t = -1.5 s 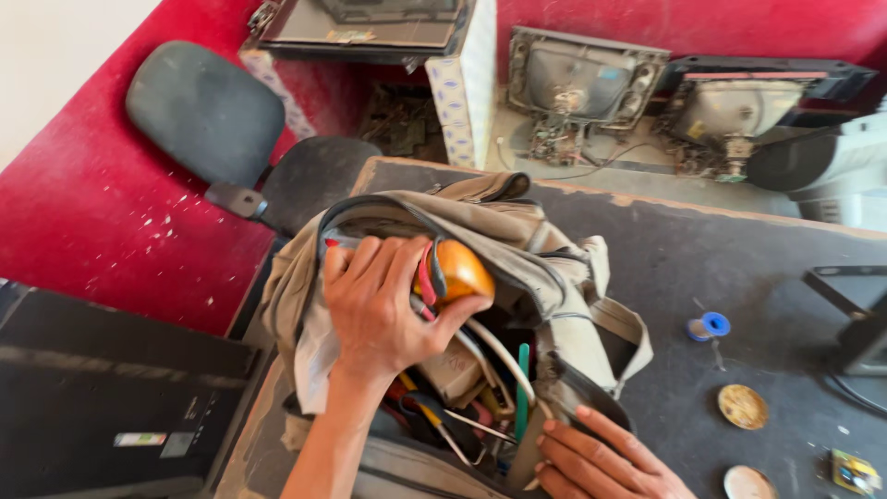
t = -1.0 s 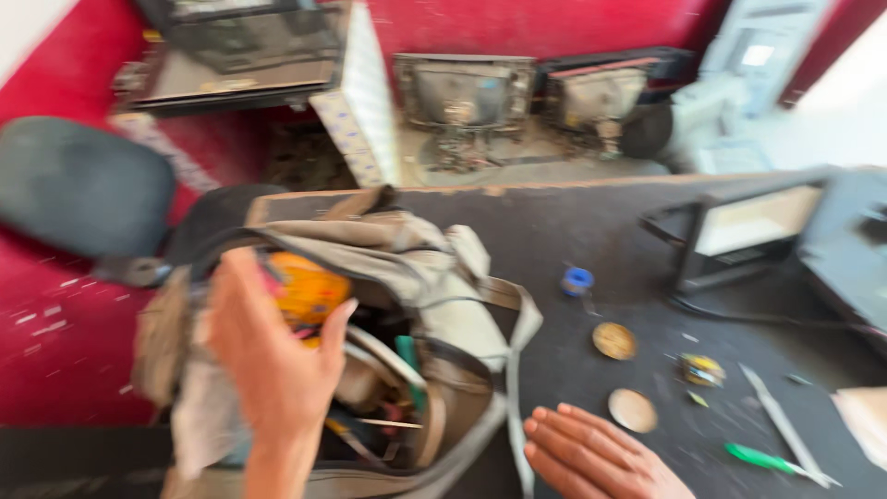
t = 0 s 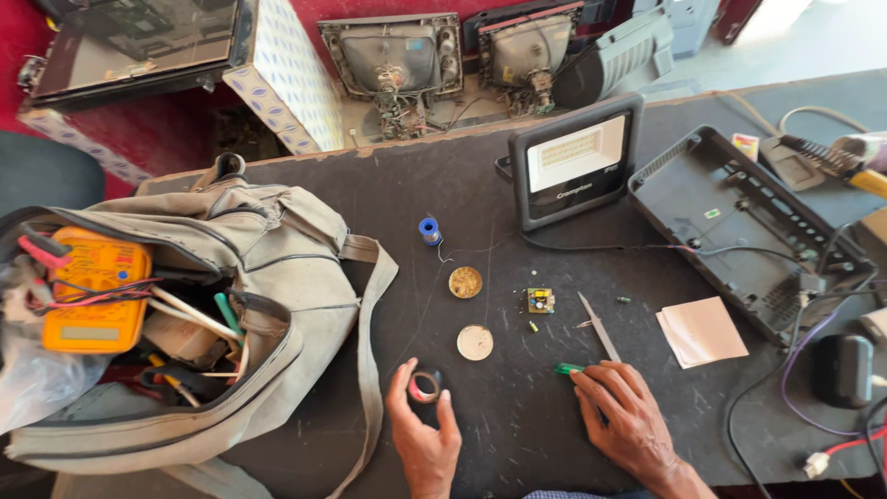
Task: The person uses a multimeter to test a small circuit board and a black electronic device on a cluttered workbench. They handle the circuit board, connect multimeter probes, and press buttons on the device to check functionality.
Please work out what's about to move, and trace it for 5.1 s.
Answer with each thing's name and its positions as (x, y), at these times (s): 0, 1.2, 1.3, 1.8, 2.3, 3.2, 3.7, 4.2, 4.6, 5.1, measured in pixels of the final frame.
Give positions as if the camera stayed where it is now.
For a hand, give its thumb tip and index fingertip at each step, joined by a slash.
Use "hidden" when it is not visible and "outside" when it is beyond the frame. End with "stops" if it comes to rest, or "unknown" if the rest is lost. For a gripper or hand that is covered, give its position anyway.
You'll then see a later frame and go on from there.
orange multimeter: (97, 292) (97, 292) (97, 292) (97, 292) (97, 292) (97, 292) (97, 292) (116, 298) (42, 335) (154, 422)
roll of black tape: (424, 385) (428, 366) stops
tiny yellow-green capacitor: (532, 326) (532, 326) (532, 326) (532, 326) (523, 369) (519, 376) (531, 343) (531, 345) (531, 348) (531, 354)
left hand: (444, 393)/(405, 365) (447, 378)/(423, 338) (451, 377)/(424, 337) (510, 373)/(497, 333) (520, 371)/(515, 355) (515, 374)/(514, 361) (138, 329)/(32, 330) (159, 321)/(95, 320) (105, 321)/(106, 272) (70, 447)/(240, 370)
right hand: (577, 392)/(573, 370) (588, 381)/(585, 357) (589, 381)/(585, 357) (544, 346)/(553, 326) (530, 374)/(525, 367) (522, 380)/(519, 370) (538, 352)/(533, 338) (523, 355)/(530, 343) (483, 350)/(520, 246) (387, 398)/(367, 369)

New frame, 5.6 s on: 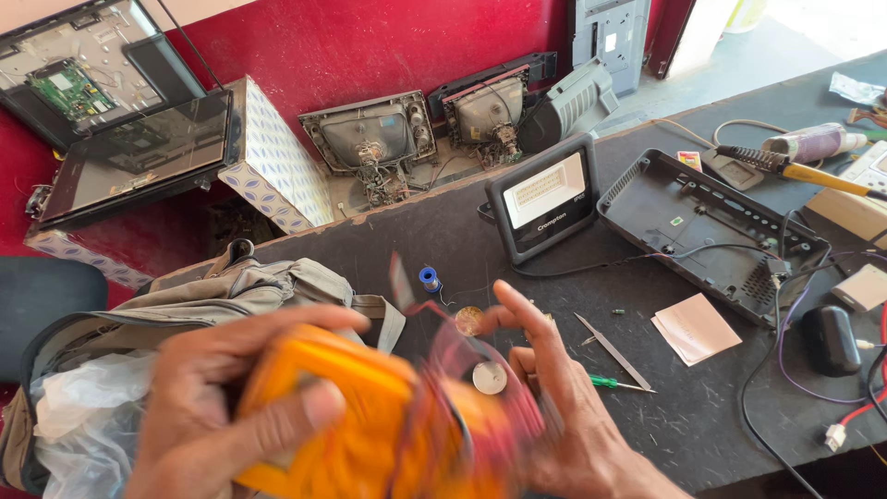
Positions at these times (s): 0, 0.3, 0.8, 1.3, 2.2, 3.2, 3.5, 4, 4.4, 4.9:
orange multimeter: (367, 423) (373, 435) (251, 438) (384, 364) (502, 360) (517, 348) stops
red multimeter probe with lead: hidden hidden hidden (647, 285) (617, 360) stops
black multimeter probe with lead: (402, 284) (479, 305) (629, 344) (639, 299) (605, 316) stops
left hand: (327, 400)/(352, 332) (369, 420)/(373, 363) (253, 435)/(299, 366) (361, 328)/(358, 297) (466, 291)/(491, 301) (485, 351)/(473, 315) stops
right hand: (476, 415)/(501, 291) (525, 365)/(519, 344) (799, 263)/(796, 245) (637, 365)/(606, 313) (524, 432)/(541, 344) (533, 419)/(557, 342) stops

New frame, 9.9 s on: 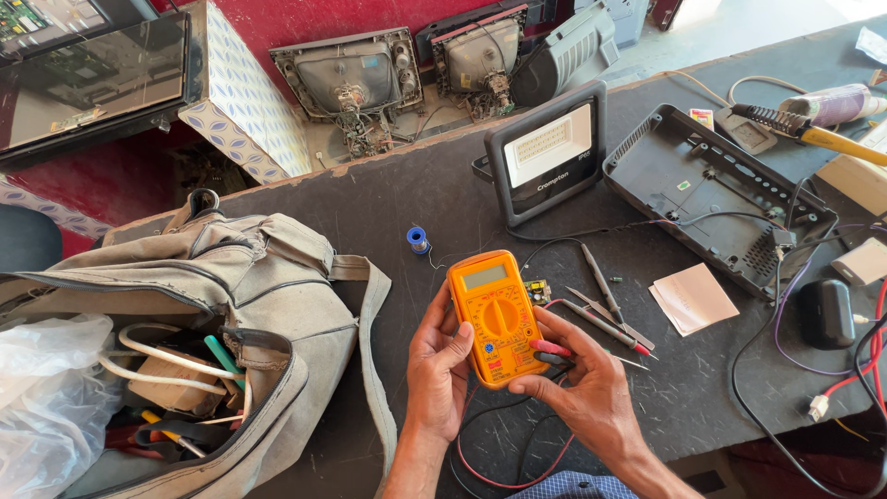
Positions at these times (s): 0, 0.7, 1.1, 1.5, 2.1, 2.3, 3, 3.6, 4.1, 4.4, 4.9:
orange multimeter: (499, 319) (487, 328) (405, 327) (401, 311) (414, 309) stops
left hand: (467, 325)/(457, 282) (472, 338)/(447, 291) (395, 332)/(371, 298) (390, 309)/(361, 284) (513, 426)/(479, 394) (517, 419)/(477, 389) (576, 416)/(549, 368) (559, 422)/(531, 379) (554, 420)/(526, 381) (551, 420)/(526, 380) (565, 391)/(541, 356)
right hand: (514, 391)/(538, 312) (504, 395)/(521, 317) (501, 401)/(501, 337) (525, 390)/(522, 345) (626, 379)/(627, 350) (624, 389)/(632, 353) (693, 336)/(710, 304) (843, 99)/(884, 55) (851, 77)/outside (835, 115)/(877, 72) (641, 341)/(642, 303)

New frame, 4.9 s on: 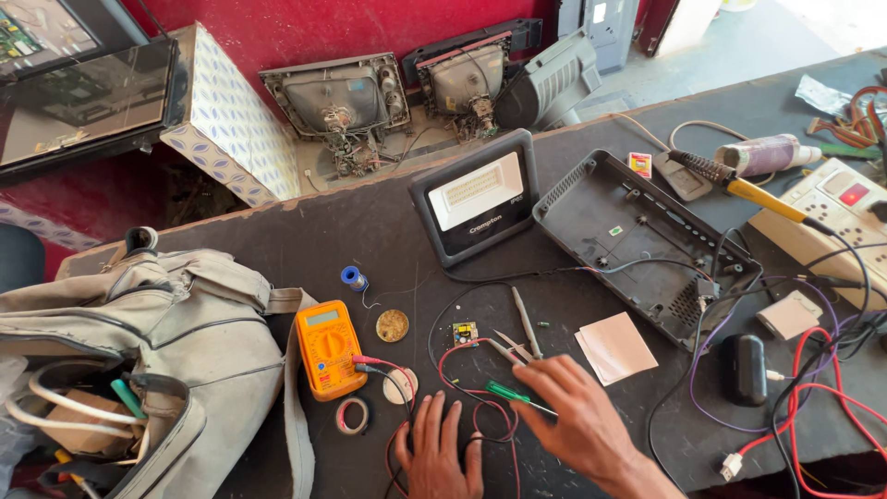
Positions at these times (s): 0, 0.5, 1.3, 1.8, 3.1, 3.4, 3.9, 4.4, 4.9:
small circuit board: (466, 333) (466, 333) (472, 340) (472, 343) (467, 340) (469, 343) (471, 371) (473, 401) (465, 409)
left hand: (473, 441)/(452, 405) (481, 420)/(457, 378) (464, 356)/(469, 327) (469, 364)/(455, 318) (457, 359)/(451, 324) (457, 364)/(453, 329) (455, 400)/(421, 351) (442, 444)/(389, 396) (435, 440)/(427, 399)
right hand: (514, 403)/(517, 365) (541, 378)/(538, 361) (540, 383)/(541, 370) (545, 388)/(542, 371) (539, 387)/(535, 376) (539, 391)/(538, 378) (497, 405)/(499, 366) (473, 422)/(473, 377) (468, 429)/(470, 388)

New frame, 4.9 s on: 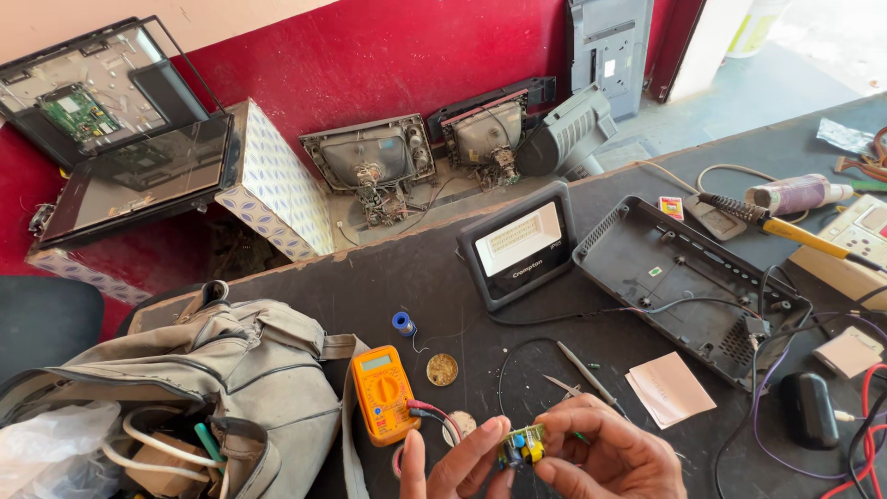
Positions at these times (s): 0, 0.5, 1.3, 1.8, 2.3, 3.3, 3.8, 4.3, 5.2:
left hand: (501, 477)/(490, 435) (498, 471)/(463, 427) (499, 477)/(410, 422) (500, 484)/(423, 425) (497, 487)/(432, 426) (494, 484)/(438, 427) (495, 491)/(437, 431) (506, 478)/(491, 440) (508, 443)/(503, 415)
right hand: (544, 463)/(544, 422) (545, 461)/(543, 419) (549, 464)/(541, 414) (553, 465)/(537, 422) (548, 463)/(532, 421) (557, 460)/(537, 423) (554, 461)/(535, 424) (548, 453)/(532, 419) (554, 487)/(538, 472)

